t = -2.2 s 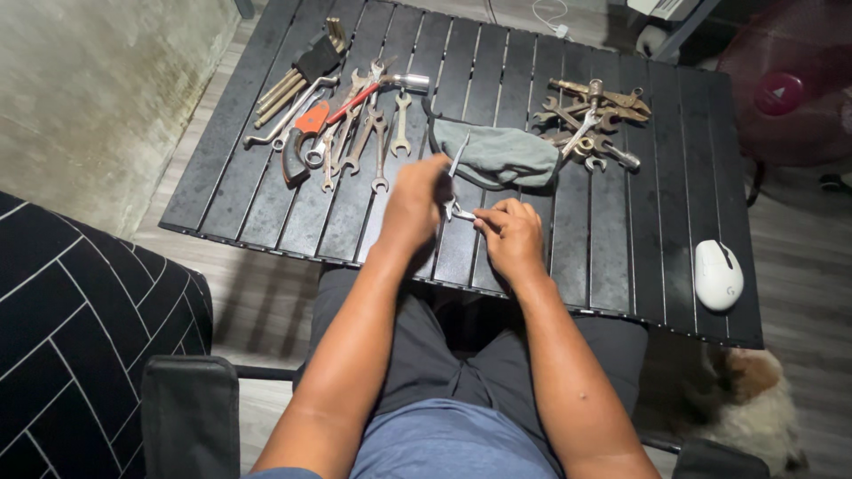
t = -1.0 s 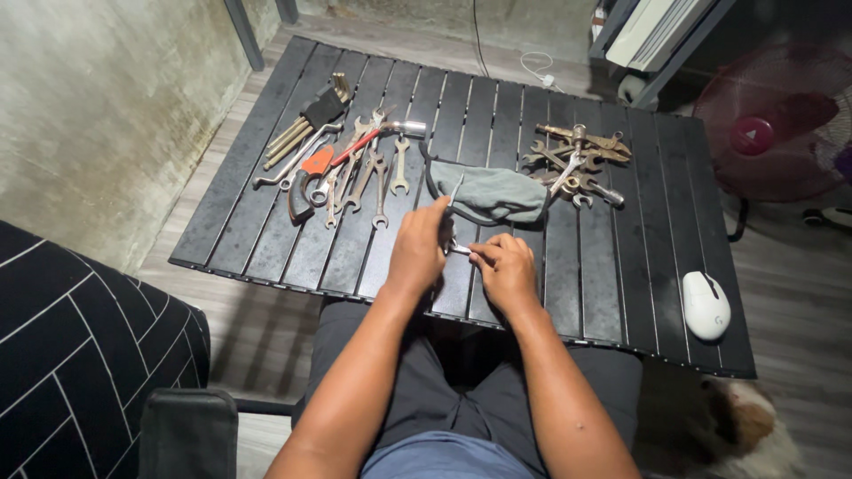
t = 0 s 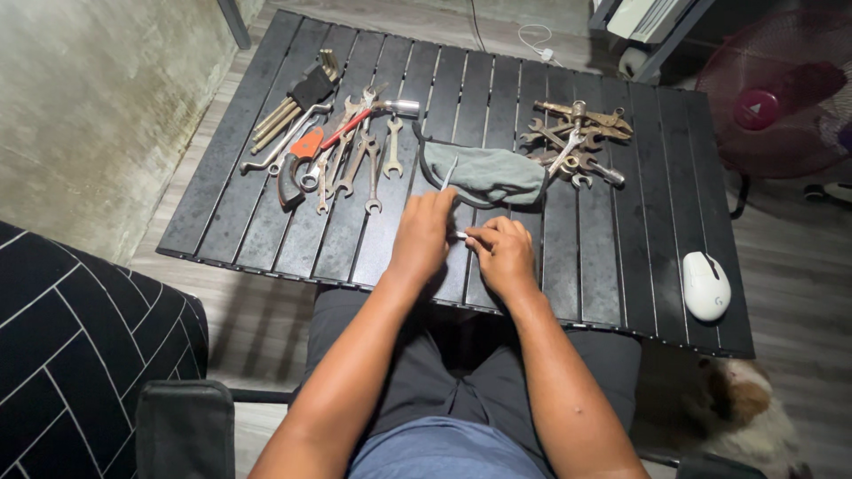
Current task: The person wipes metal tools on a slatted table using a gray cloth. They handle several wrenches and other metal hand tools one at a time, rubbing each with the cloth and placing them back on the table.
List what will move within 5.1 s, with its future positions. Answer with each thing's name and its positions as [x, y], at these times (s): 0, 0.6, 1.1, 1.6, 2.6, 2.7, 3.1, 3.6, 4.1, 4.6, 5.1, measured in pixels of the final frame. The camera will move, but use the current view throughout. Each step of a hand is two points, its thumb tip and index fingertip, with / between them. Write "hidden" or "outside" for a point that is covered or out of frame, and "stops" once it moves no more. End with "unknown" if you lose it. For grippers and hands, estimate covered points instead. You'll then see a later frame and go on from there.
silver slip-joint pliers: [457, 233] [461, 232] [461, 234] [455, 231] [445, 223] [454, 232] [447, 226] [447, 225] [458, 234] [445, 182] [444, 196]
black-handled brush with pale bristles: hidden hidden [454, 207] [447, 206] [424, 201] [443, 214] [432, 211] [432, 200] [449, 220] [465, 217] [459, 203]
left hand: [440, 225]/[454, 192] [447, 238]/[459, 210] [448, 229]/[456, 199] [435, 216]/[445, 184] [418, 206]/[430, 173] [429, 217]/[442, 185] [414, 219]/[432, 183] [418, 211]/[434, 178] [445, 229]/[457, 193] [448, 231]/[452, 191] [451, 236]/[437, 182]
right hand: [468, 241]/[468, 230] [470, 239]/[470, 232] [470, 239]/[469, 232] [469, 240]/[470, 230] [469, 241]/[470, 232] [469, 242]/[470, 233] [469, 241]/[470, 232] [469, 241]/[470, 232] [469, 241]/[470, 233] [454, 227]/[459, 193] [472, 211]/[467, 194]

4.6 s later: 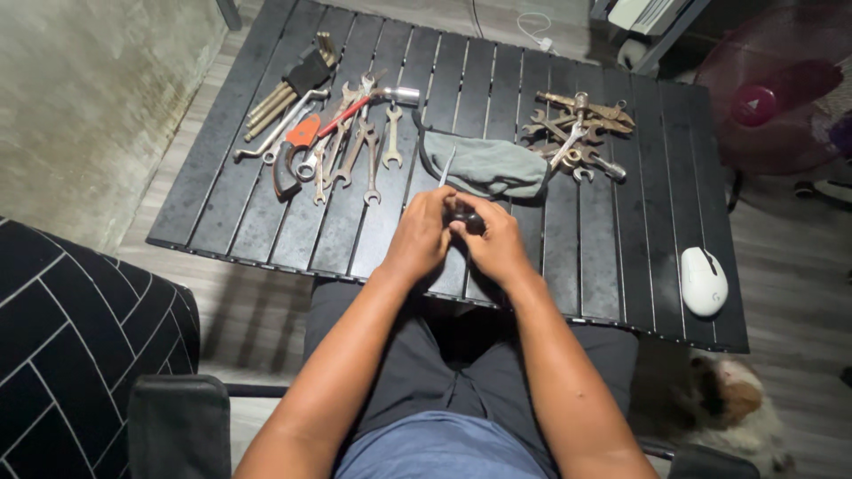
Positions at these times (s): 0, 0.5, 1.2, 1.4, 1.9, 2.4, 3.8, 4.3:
silver slip-joint pliers: [445, 180] [443, 194] [445, 188] [445, 222] [439, 214] [441, 226] [457, 221] [453, 220]
black-handled brush with pale bristles: [465, 216] [458, 201] [445, 205] [455, 197] [453, 221] [468, 217] [523, 202] [512, 199]
left hand: [447, 230]/[452, 189] [449, 234]/[437, 180] [448, 234]/[426, 175] [455, 239]/[425, 177] [446, 234]/[430, 176] [447, 239]/[440, 183] [450, 233]/[454, 213] [451, 234]/[445, 194]
right hand: [453, 226]/[459, 191] [471, 210]/[466, 193] [461, 215]/[449, 199] [469, 206]/[458, 190] [460, 226]/[451, 212] [482, 222]/[475, 208] [513, 210]/[532, 185] [507, 214]/[517, 182]

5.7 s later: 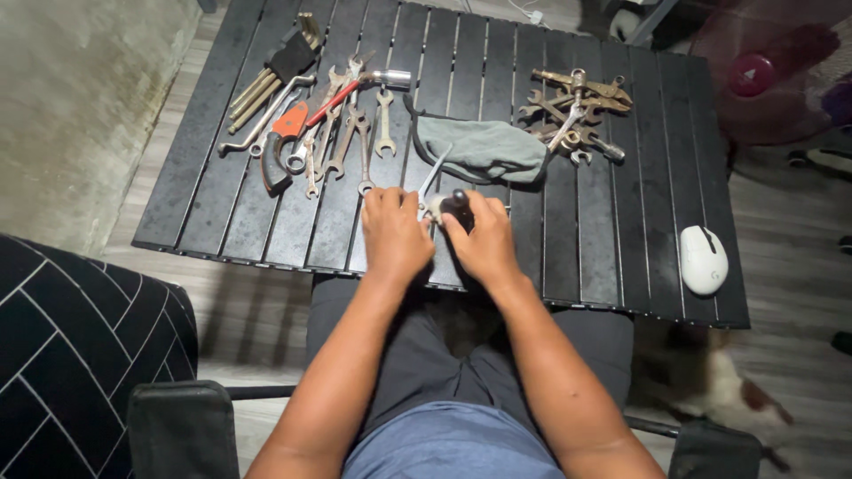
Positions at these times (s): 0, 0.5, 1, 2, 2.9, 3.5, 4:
silver slip-joint pliers: [425, 204] [409, 208] [411, 207] [404, 207] [393, 211] [397, 216] [440, 174]
black-handled brush with pale bristles: [453, 204] [457, 153] [460, 149] [428, 169] [404, 197] [406, 195] [396, 202]
left hand: [426, 222]/[418, 201] [400, 220]/[391, 179] [401, 218]/[398, 193] [397, 219]/[378, 167] [397, 218]/[371, 160] [396, 220]/[371, 164] [385, 225]/[370, 164]
right hand: [446, 216]/[457, 194] [449, 164]/[462, 148] [455, 160]/[472, 146] [424, 179]/[431, 167] [418, 202]/[404, 185] [422, 203]/[403, 188] [404, 210]/[391, 195]

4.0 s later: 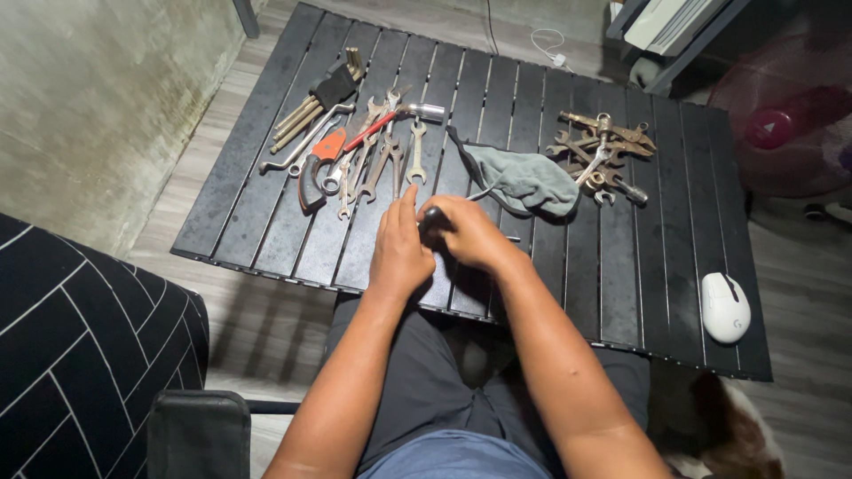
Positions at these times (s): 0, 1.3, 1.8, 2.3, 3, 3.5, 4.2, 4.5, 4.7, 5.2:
silver slip-joint pliers: [477, 197] [436, 231] [445, 227] [445, 224] [441, 225] [431, 223] [450, 220] [443, 222] [449, 221] [441, 223]
black-handled brush with pale bristles: [431, 221] [442, 215] [471, 191] [487, 190] [466, 200] [443, 195] [471, 195] [461, 202] [479, 193] [453, 203]
left hand: [419, 242]/[411, 183] [425, 240]/[428, 215] [427, 236]/[419, 194] [426, 235]/[416, 191] [427, 235]/[417, 189] [427, 231]/[400, 176] [426, 234]/[409, 181] [426, 231]/[429, 218] stops
right hand: [438, 229]/[428, 214] [444, 222]/[444, 208] [462, 198]/[477, 195] [478, 199]/[497, 196] [462, 209]/[478, 204] [437, 205]/[447, 194] [463, 206]/[479, 202] [455, 212]/[470, 206] [469, 204]/[483, 200] [451, 213]/[465, 205]

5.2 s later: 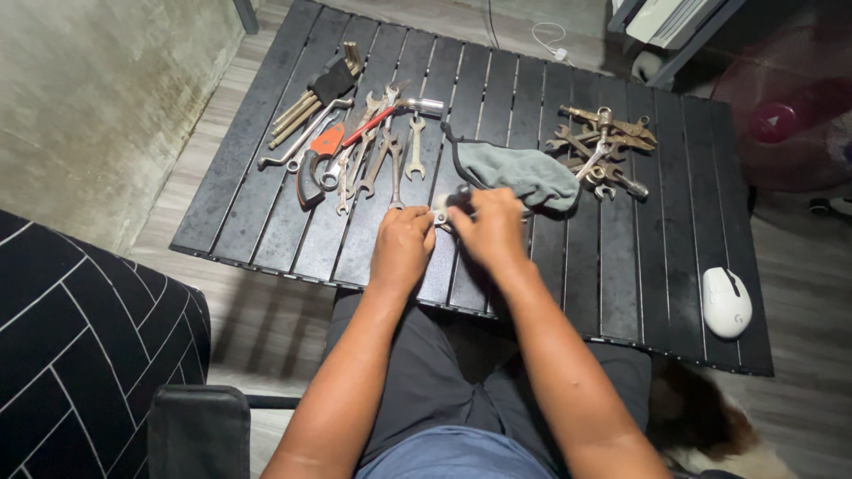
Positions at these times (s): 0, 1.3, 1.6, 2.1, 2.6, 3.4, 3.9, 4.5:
black-handled brush with pale bristles: [455, 201] [478, 198] [462, 201] [479, 196] [479, 195] [469, 198] [451, 205] [495, 188]
right hand: [453, 210]/[467, 203] [468, 207]/[480, 202] [461, 209]/[477, 205] [467, 205]/[479, 199] [465, 206]/[481, 199] [459, 210]/[475, 204] [449, 213]/[464, 206] [483, 197]/[504, 195]

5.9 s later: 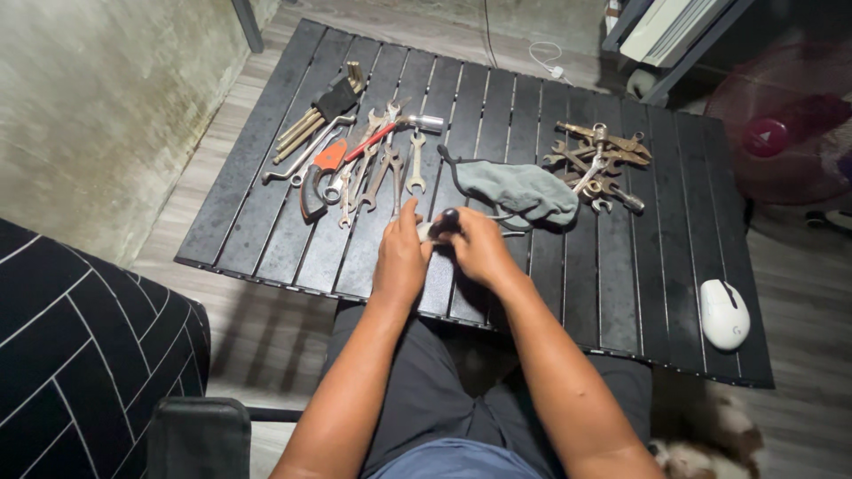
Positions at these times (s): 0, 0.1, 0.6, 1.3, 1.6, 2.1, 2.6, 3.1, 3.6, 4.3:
black-handled brush with pale bristles: [442, 224] [446, 222] [438, 224] [493, 203] [458, 212] [478, 207] [476, 231] [477, 232] [461, 235] [460, 241]
left hand: [429, 243]/[414, 201] [431, 242]/[411, 198] [429, 242]/[406, 192] [431, 242]/[431, 210] [434, 244]/[438, 226] stops
right hand: [457, 230]/[452, 217] [458, 230]/[453, 215] [450, 233]/[442, 222] [483, 215]/[495, 209] [458, 224]/[469, 218] [470, 219]/[487, 217] [471, 240]/[488, 244] [471, 241]/[488, 243] [453, 247]/[465, 241] [475, 259]/[460, 233]

